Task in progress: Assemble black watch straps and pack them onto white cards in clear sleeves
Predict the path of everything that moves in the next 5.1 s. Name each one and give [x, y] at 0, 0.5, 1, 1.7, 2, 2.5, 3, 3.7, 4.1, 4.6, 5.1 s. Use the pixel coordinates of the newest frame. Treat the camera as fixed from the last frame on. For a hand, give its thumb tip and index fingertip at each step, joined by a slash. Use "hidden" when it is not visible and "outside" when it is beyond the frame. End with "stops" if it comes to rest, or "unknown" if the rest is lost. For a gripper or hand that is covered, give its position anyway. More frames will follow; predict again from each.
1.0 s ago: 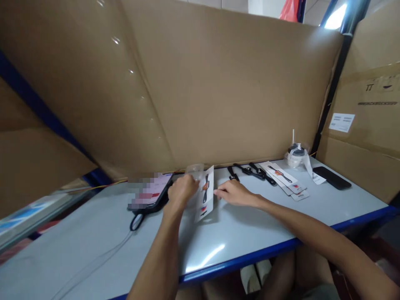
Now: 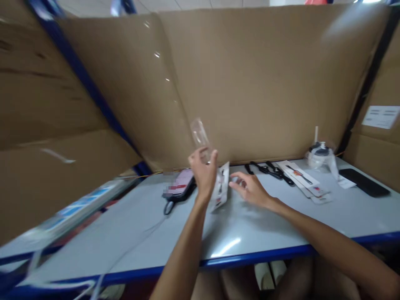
clear plastic blister sleeve: [201, 142] [236, 160] [217, 162] [216, 158] [219, 159] [235, 168] [240, 174] [240, 173] [239, 175] stops
black watch strap: [249, 170] [249, 170] [249, 170] [251, 176] [253, 155] [240, 163] [241, 176] [238, 178] [233, 180] [230, 179] [229, 180]
white printed backing card: [300, 177] [300, 177] [300, 177] [300, 177] [300, 177] [300, 177] [300, 177] [301, 175] [297, 222] [278, 249] [277, 235]
left hand: [213, 151]/[209, 149] [228, 155]/[231, 153] [205, 157]/[220, 152] [205, 156]/[221, 150] [209, 157]/[223, 152] [232, 162]/[240, 157] [234, 166]/[245, 161] [232, 169]/[242, 167] [230, 170]/[240, 167] [228, 169]/[237, 166] [231, 168]/[239, 169]
right hand: [227, 184]/[226, 179] [240, 173]/[239, 175] [248, 167]/[249, 177] [255, 181]/[256, 185] [256, 164]/[255, 167] [246, 173]/[246, 167] [245, 168]/[247, 179] [306, 185]/[313, 178] [318, 263]/[313, 223] [293, 299]/[287, 251] [285, 270]/[286, 237]

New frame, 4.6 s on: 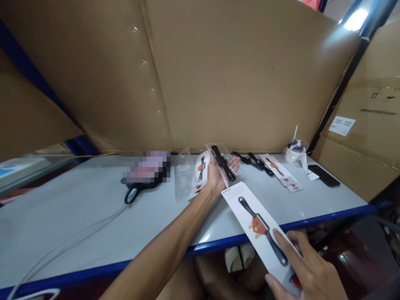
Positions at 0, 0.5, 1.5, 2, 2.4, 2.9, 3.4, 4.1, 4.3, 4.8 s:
clear plastic blister sleeve: [223, 164] [223, 165] [225, 159] [225, 157] [225, 158] [228, 161] [229, 156] hidden hidden hidden
black watch strap: [223, 163] [224, 163] [223, 156] [224, 155] [223, 157] [226, 159] [228, 151] hidden hidden hidden
white printed backing card: [261, 229] [260, 217] [239, 199] [235, 198] [237, 200] [245, 202] [241, 183] [244, 172] [248, 168] [242, 184]
left hand: [213, 156]/[224, 154] [217, 155]/[226, 157] [216, 157]/[229, 156] [218, 158]/[230, 158] [221, 158]/[232, 157] [222, 160]/[235, 159] [225, 158]/[241, 159] [236, 157]/[254, 163] [241, 153]/[249, 159] [196, 157]/[189, 161]
right hand: [273, 267]/[271, 229] [266, 246]/[268, 219] unknown

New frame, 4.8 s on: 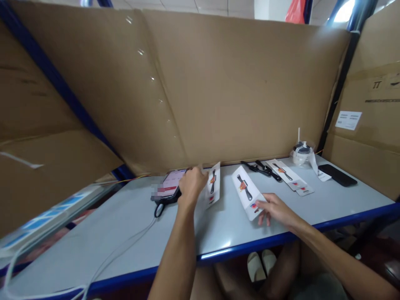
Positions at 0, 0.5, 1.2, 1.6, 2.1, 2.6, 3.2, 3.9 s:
white printed backing card: [248, 192] [224, 182] stops
clear plastic blister sleeve: hidden [198, 172] [198, 148] [228, 150] [227, 155] [242, 156] [241, 158] [233, 164]
left hand: [208, 171]/[203, 175] [211, 180]/[202, 183] [198, 152]/[201, 161] [223, 157]/[220, 156] [229, 155]/[233, 152] [238, 159]/[244, 155] [236, 159]/[245, 155] [224, 155]/[238, 157]
right hand: [250, 202]/[254, 208] [221, 200]/[229, 204] [236, 179]/[239, 185] [235, 178]/[232, 177] [234, 183]/[232, 188] [241, 172]/[237, 161] [241, 172]/[236, 162] [276, 159]/[273, 162]

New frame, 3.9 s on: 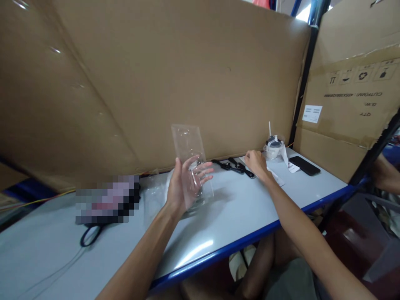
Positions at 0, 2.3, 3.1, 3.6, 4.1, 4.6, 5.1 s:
clear plastic blister sleeve: [193, 165] [211, 173] [213, 179] [220, 180] [219, 180] [225, 193] [218, 185]
black watch strap: [226, 165] [213, 168] [219, 173] [223, 164] [238, 156] [225, 184] [215, 182]
left hand: [177, 155]/[200, 156] [207, 165]/[222, 165] [209, 169]/[218, 169] [216, 169]/[221, 168] [208, 168]/[225, 168] [217, 175]/[231, 176] [209, 173]/[222, 172]
right hand: [247, 155]/[245, 158] [220, 184]/[218, 174] [223, 191]/[221, 189] [239, 166]/[238, 168] [261, 134]/[259, 140] [229, 158]/[228, 157] [261, 175]/[268, 171]

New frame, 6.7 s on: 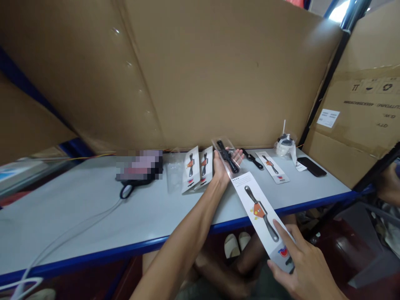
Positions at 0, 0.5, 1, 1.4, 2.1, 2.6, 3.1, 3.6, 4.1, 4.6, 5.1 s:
white printed backing card: [263, 217] [267, 216] [264, 215] [267, 213] [262, 212] [263, 212] [265, 212] [265, 211] [271, 217] [273, 209] [268, 213]
right hand: [276, 258]/[270, 219] [282, 257]/[274, 219] [278, 253]/[272, 220] [284, 249]/[278, 219] [278, 246]/[271, 217] [281, 250]/[273, 219] [285, 250]/[275, 220] [282, 249]/[274, 218] [293, 259]/[280, 226] [297, 247]/[287, 221] [288, 249]/[280, 219]

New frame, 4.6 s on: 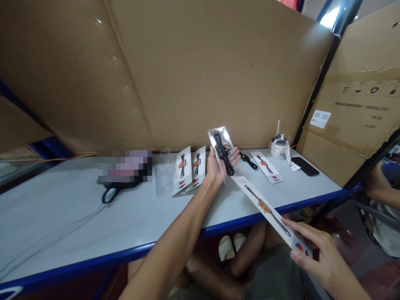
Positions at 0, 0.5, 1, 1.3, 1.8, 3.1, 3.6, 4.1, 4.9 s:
black watch strap: [223, 153] [222, 156] [223, 156] [223, 155] [222, 156] [217, 146] hidden hidden hidden
white printed backing card: [267, 209] [262, 214] [257, 214] [254, 204] [261, 217] [235, 172] [223, 158] [229, 158] [231, 156]
left hand: [211, 145]/[225, 145] [211, 148]/[225, 145] [212, 148]/[225, 149] [214, 147]/[225, 149] [211, 147]/[222, 149] [214, 151]/[234, 148] [214, 150]/[228, 148] [216, 148]/[236, 147] [208, 148]/[203, 139]
right hand: [290, 247]/[281, 221] [282, 250]/[274, 219] [271, 247]/[267, 218] [268, 234]/[264, 209] [279, 251]/[273, 223] [246, 179]/[243, 167] [230, 160]/[230, 149] [230, 161]/[234, 168] [231, 152]/[230, 156]

